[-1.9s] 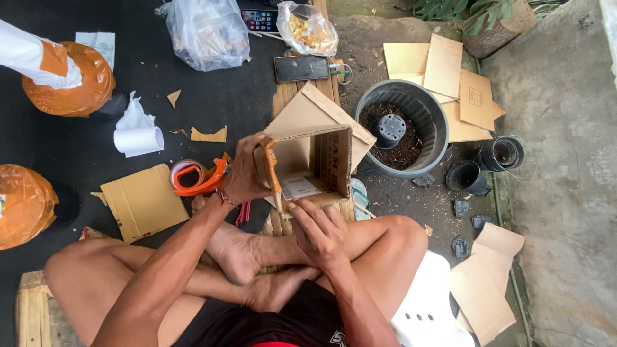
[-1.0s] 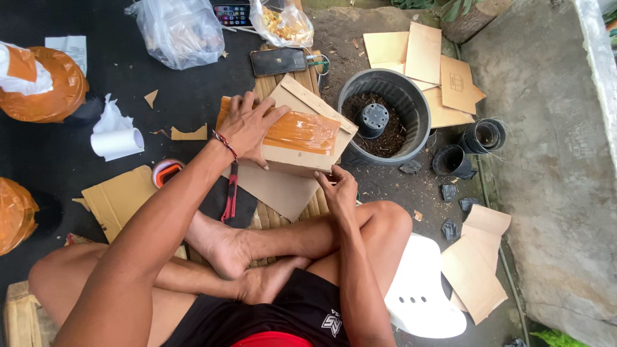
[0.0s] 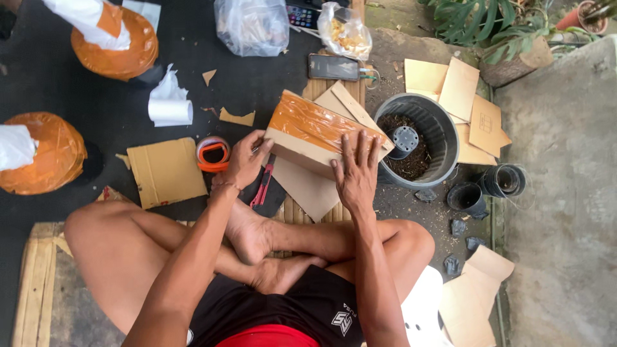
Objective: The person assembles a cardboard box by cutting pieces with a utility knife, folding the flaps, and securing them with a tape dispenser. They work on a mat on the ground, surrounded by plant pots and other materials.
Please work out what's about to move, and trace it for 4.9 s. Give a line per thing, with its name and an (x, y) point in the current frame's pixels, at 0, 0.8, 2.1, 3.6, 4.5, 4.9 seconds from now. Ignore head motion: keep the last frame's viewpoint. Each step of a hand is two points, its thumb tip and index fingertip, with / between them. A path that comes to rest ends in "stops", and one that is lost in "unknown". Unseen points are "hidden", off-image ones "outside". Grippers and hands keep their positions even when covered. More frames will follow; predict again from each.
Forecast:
cardboard box with brown tape: (323, 135) (323, 135) (320, 136) (334, 136) (334, 126) (328, 130)
orange tape dispenser: (214, 154) (214, 154) (214, 154) (291, 102) (312, 117) (309, 130)
left hand: (269, 142)/(269, 138) (272, 137)/(273, 138) (272, 136)/(270, 120) (287, 120)/(285, 99) (295, 148)/(295, 129) (292, 167)/(291, 149)
right hand: (334, 162)/(345, 137) (298, 158)/(300, 124) (297, 158)/(303, 119) (301, 152)/(323, 107) (313, 144)/(322, 107) (306, 148)/(317, 115)

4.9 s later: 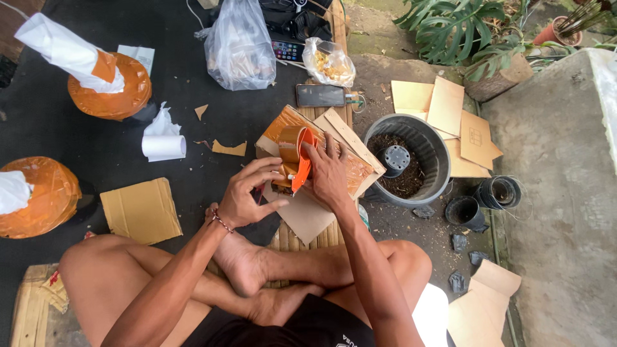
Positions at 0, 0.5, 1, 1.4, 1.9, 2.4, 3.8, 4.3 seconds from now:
orange tape dispenser: (297, 159) (281, 166) (262, 167) (236, 148) (195, 177) (219, 200) (253, 170) (254, 172)
left hand: (281, 196)/(279, 179) (256, 190)/(254, 187) (232, 176)/(229, 167) (237, 77)/(225, 65) (193, 141)/(189, 130) (226, 172)/(222, 165) (306, 112)/(311, 103) (308, 118)/(306, 113)
right hand: (295, 175)/(305, 144) (290, 178)/(299, 145) (293, 172)/(297, 148) (290, 171)/(299, 134) (287, 174)/(286, 145) (285, 175)/(284, 146) (283, 177)/(284, 149) (284, 181)/(285, 152)

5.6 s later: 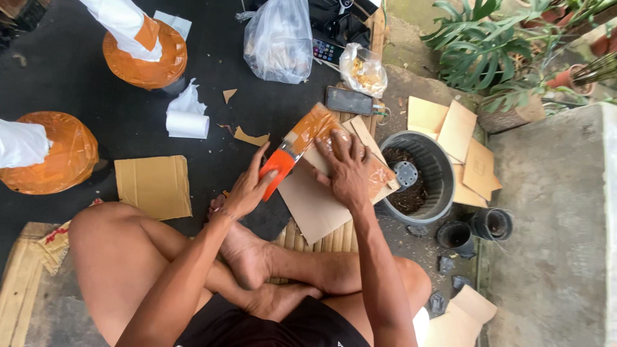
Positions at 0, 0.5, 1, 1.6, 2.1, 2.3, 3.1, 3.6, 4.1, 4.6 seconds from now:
cardboard box with brown tape: (341, 154) (337, 149) (348, 134) (347, 131) (346, 134) (347, 134) (347, 163) (343, 167) (339, 172) (341, 179)
orange tape dispenser: (276, 171) (271, 172) (286, 150) (287, 149) (252, 151) (225, 173) (225, 173) (225, 173) (230, 163) (281, 253)
left hand: (273, 171)/(264, 144) (269, 173)/(261, 149) (288, 142)/(281, 122) (287, 143)/(278, 126) (263, 155)/(254, 129) (286, 121)/(272, 99) (312, 127)/(305, 131) (300, 129)/(290, 121) (236, 182)/(227, 173) (270, 278)/(264, 261)
right hand: (312, 171)/(318, 139) (310, 166)/(314, 134) (306, 124)/(319, 98) (301, 120)/(313, 94) (298, 130)/(312, 99) (295, 127)/(310, 103) (343, 212)/(375, 159) (340, 211)/(356, 174) (329, 218)/(368, 179) (342, 248)/(329, 225)

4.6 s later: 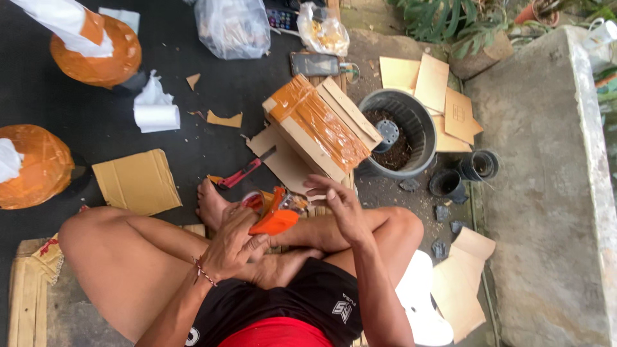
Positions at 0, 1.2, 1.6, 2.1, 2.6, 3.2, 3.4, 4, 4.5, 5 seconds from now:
cardboard box with brown tape: (315, 130) (316, 131) (317, 129) (322, 119) (317, 123) (316, 117) (317, 114) (326, 102) stops
orange tape dispenser: (273, 213) (292, 191) (296, 187) (306, 180) (299, 188) (277, 194) (277, 193) (279, 189) (271, 182) (279, 180)
left hand: (266, 234)/(258, 221) (284, 198)/(279, 200) (292, 190)/(285, 196) (300, 184)/(295, 187) (297, 187)/(289, 195) (266, 188)/(276, 204) (267, 187)/(277, 203) (271, 185)/(277, 200) (263, 185)/(264, 191) (267, 191)/(267, 173)
right hand: (328, 193)/(313, 177) (363, 129)/(360, 133) (361, 135)/(361, 128) (327, 154)/(331, 129) (314, 164)/(324, 136) (319, 157)/(320, 131) (318, 154)/(322, 128) (327, 128)/(334, 100) (315, 152)/(329, 109) (313, 146)/(299, 150)

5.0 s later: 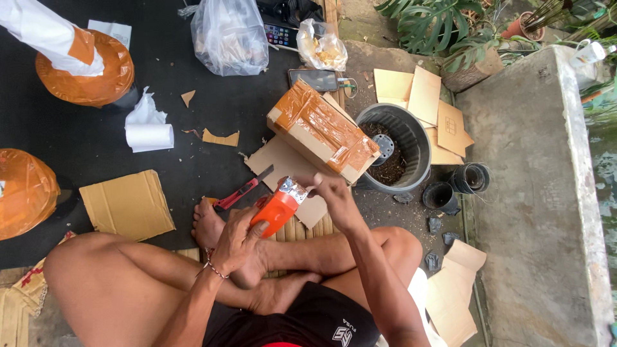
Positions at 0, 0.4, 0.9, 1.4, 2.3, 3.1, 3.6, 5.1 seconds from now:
cardboard box with brown tape: (322, 133) (322, 133) (322, 133) (320, 129) (324, 122) (320, 132) (320, 133) (299, 127)
orange tape dispenser: (278, 208) (288, 205) (281, 172) (286, 168) (289, 165) (260, 197) (271, 205) hidden
left hand: (266, 223)/(265, 202) (277, 218)/(272, 211) (275, 177)/(269, 181) (280, 171)/(277, 171) (287, 165)/(277, 178) (250, 200)/(252, 214) (262, 211)/(265, 217) (281, 40)/(279, 29)
right hand: (314, 178)/(298, 180) (316, 170)/(303, 171) (350, 91)/(348, 92) (341, 101)/(340, 95) (301, 137)/(312, 104) (319, 163)/(347, 117) (322, 181)/(325, 188) (338, 126)/(326, 127)

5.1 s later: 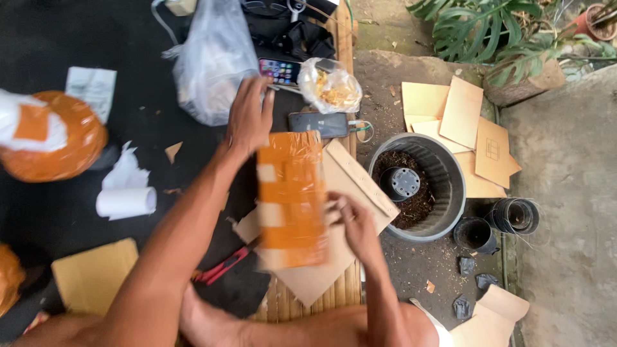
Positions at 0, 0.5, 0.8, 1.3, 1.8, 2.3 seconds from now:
cardboard box with brown tape: (292, 200) (263, 188) stops
left hand: (270, 95)/(269, 82) (325, 25)/(318, 20) unknown
right hand: (340, 202)/(328, 196) (319, 198)/(323, 198) (313, 195)/(325, 195) (313, 195)/(323, 197) (307, 198)/(320, 198) (306, 198)/(320, 198)

